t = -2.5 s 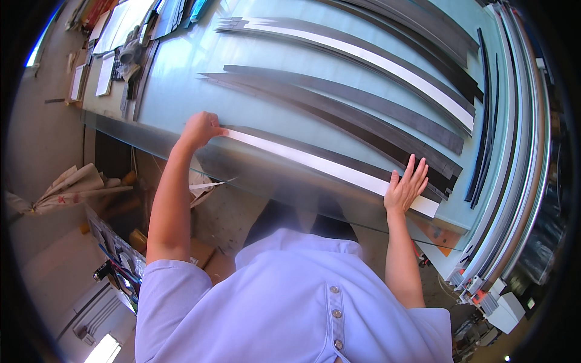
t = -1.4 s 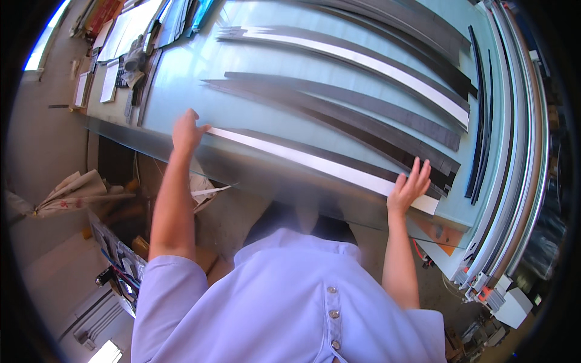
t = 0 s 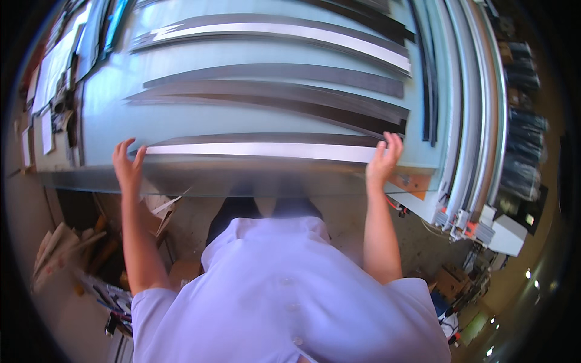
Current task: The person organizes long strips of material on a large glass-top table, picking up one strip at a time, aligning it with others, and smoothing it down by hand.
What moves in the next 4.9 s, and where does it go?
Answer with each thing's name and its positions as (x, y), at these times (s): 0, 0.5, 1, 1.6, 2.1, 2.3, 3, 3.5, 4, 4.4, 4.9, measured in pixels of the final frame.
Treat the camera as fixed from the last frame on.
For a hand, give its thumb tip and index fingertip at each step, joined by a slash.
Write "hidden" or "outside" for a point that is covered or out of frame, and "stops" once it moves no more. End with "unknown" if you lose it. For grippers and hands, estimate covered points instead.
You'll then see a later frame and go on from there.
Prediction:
white-backed gray tapered strip: (268, 150) (249, 151) (251, 171) (249, 182) (250, 161) (248, 152) (255, 147) (250, 150) (256, 146) stops
dark gray pointed strip: (268, 138) (248, 140) (249, 160) (247, 172) (250, 149) (248, 140) (257, 134) stops
left hand: (140, 149)/(131, 139) (147, 162)/(137, 146) (154, 187)/(143, 174) (141, 195)/(141, 187) (143, 170)/(141, 169) (140, 162)/(140, 159) (143, 156)/(140, 157) (131, 169)/(130, 164) (149, 143)/(144, 145) stops
right hand: (381, 142)/(387, 134) (337, 160)/(351, 144) (339, 172)/(350, 156) (340, 181)/(351, 165) (343, 163)/(355, 149) (341, 158)/(354, 145) (340, 156)/(354, 142) (329, 156)/(340, 159) (325, 156)/(340, 159) stops

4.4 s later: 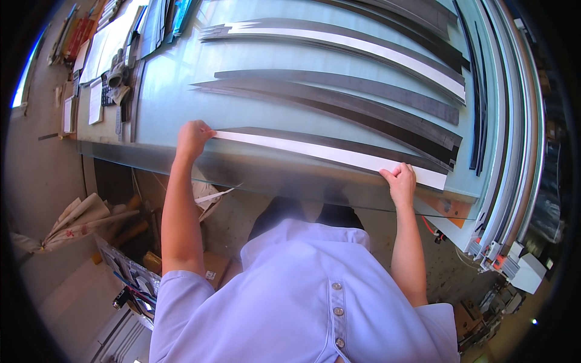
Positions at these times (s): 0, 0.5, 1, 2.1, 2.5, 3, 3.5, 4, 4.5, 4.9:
white-backed gray tapered strip: (322, 152) (324, 152) (319, 150) (346, 154) (364, 155) (359, 156) (359, 160) (388, 66) (378, 55) (388, 57)
dark gray pointed strip: (324, 141) (324, 141) (324, 141) (347, 145) (362, 149) (360, 146) (360, 149) (390, 55) (382, 46) (391, 48)
left hand: (213, 133)/(208, 133) (213, 133)/(207, 132) (214, 134)/(206, 129) (225, 106)/(208, 86) (210, 105)/(192, 87) (181, 104)/(159, 102) (311, 170)/(320, 131) (328, 61)/(345, 33) (332, 58)/(344, 28) (334, 53)/(343, 31)
right hand: (382, 172)/(396, 177) (382, 172)/(397, 177) (323, 154)/(339, 154) (391, 141)/(414, 127) (434, 159)/(455, 153) (441, 158)/(460, 154) (383, 181)/(388, 154) (411, 91)/(415, 64) (404, 82)/(397, 48) (457, 85)/(458, 87)

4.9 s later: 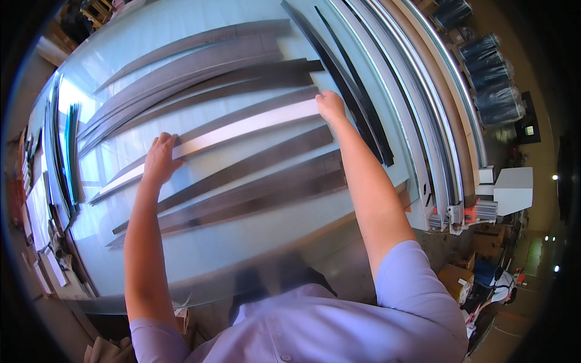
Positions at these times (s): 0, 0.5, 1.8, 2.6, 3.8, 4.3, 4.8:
white-backed gray tapered strip: (222, 133) (204, 132) stops
dark gray pointed strip: (220, 123) (201, 123) stops
white-backed gray tapered strip: hidden (230, 171) (230, 171) (229, 171) (212, 158) (221, 251) (236, 257)
left hand: (179, 162)/(175, 136) (213, 224)/(211, 206) (196, 203)/(183, 185) (198, 202)/(183, 184) (200, 197)/(172, 180) (145, 252)/(136, 226) (292, 236)/(284, 237)
right hand: (316, 95)/(321, 95) (307, 196)/(307, 189) (322, 141)/(323, 134) (330, 132)/(330, 134) (327, 94)/(328, 94) (303, 242)/(304, 245) (348, 213)/(341, 202)

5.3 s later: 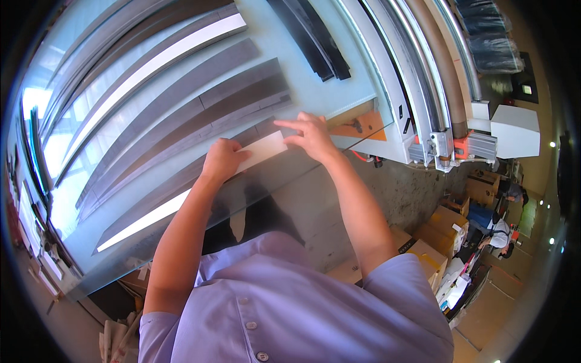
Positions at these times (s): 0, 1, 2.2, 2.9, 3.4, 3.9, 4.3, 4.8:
white-backed gray tapered strip: (186, 198) (188, 197) (183, 190) (188, 188) (187, 191) (170, 202) stops
left hand: (248, 154)/(242, 161) (248, 154)/(242, 162) (152, 210)/(146, 217) (152, 211)/(148, 217) (154, 212)/(150, 218) (115, 238)/(111, 241) (110, 241)/(106, 246) (106, 241)/(101, 246)
right hand: (285, 141)/(277, 123) (283, 142)/(277, 124) (290, 139)/(283, 120) (222, 152)/(214, 134) (257, 126)/(264, 95) (272, 117)/(276, 92) (274, 116)/(279, 90) (275, 115)/(281, 89)

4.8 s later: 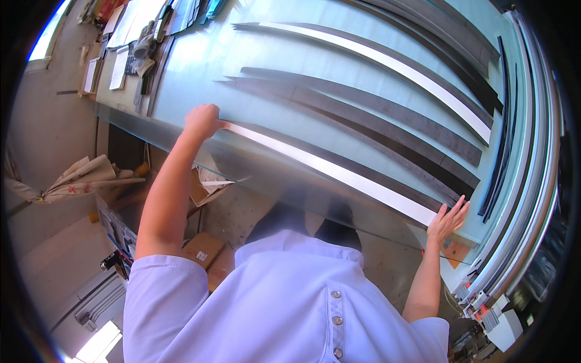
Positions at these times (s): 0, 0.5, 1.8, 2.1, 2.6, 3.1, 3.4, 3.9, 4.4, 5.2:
dark gray pointed strip: (331, 157) (331, 157) (356, 169) (365, 172) (389, 140) (398, 69) (408, 69) (405, 59) stops
white-backed gray tapered strip: (327, 168) (326, 166) (357, 181) (367, 185) (385, 159) (398, 79) (406, 78) (403, 69) stops
dark gray pointed strip: hidden hidden hidden hidden hidden hidden hidden (406, 144) (417, 147) (390, 179)
left hand: (223, 125)/(212, 121) (199, 110)/(192, 108) (216, 93)/(200, 80) (318, 165)/(326, 140) (348, 156)/(380, 123) (359, 73)/(377, 40) (358, 66)/(370, 41) (371, 148)/(386, 130) (375, 149)/(386, 124) (349, 136)/(352, 109)
right hand: (446, 203)/(464, 196) (457, 211)/(471, 206) (453, 205)/(473, 208) (392, 215)/(409, 188) (412, 187)/(427, 155) (457, 96)/(466, 90) (483, 132)/(485, 128) (444, 188)/(451, 173) (463, 180)/(465, 175) (463, 185)/(463, 184)

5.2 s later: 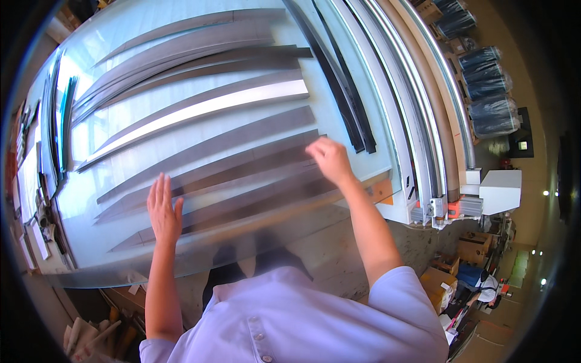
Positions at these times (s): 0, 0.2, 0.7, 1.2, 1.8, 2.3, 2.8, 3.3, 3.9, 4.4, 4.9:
white-backed gray tapered strip: (209, 146) (209, 146) (209, 144) (208, 119) (215, 221) (212, 226) (234, 221) (236, 220) (237, 213) (222, 215) (222, 215)
left hand: (181, 198)/(169, 177) (175, 180)/(166, 159) (175, 182)/(166, 162) (173, 175)/(156, 158) (186, 224)/(180, 190) (273, 202)/(264, 204) (291, 199)/(282, 199) (291, 199)/(283, 198) (225, 219)/(213, 215) (189, 219)/(180, 225) (190, 220)/(182, 224)
right hand: (310, 150)/(311, 150) (313, 113)/(320, 110) (300, 117)/(313, 110) (308, 82)/(303, 65) (298, 215)/(295, 218) (341, 183)/(335, 167) (323, 190)/(319, 178) (323, 195)/(319, 178) (323, 194)/(320, 177) (327, 194)/(324, 176) (327, 195)/(324, 178)

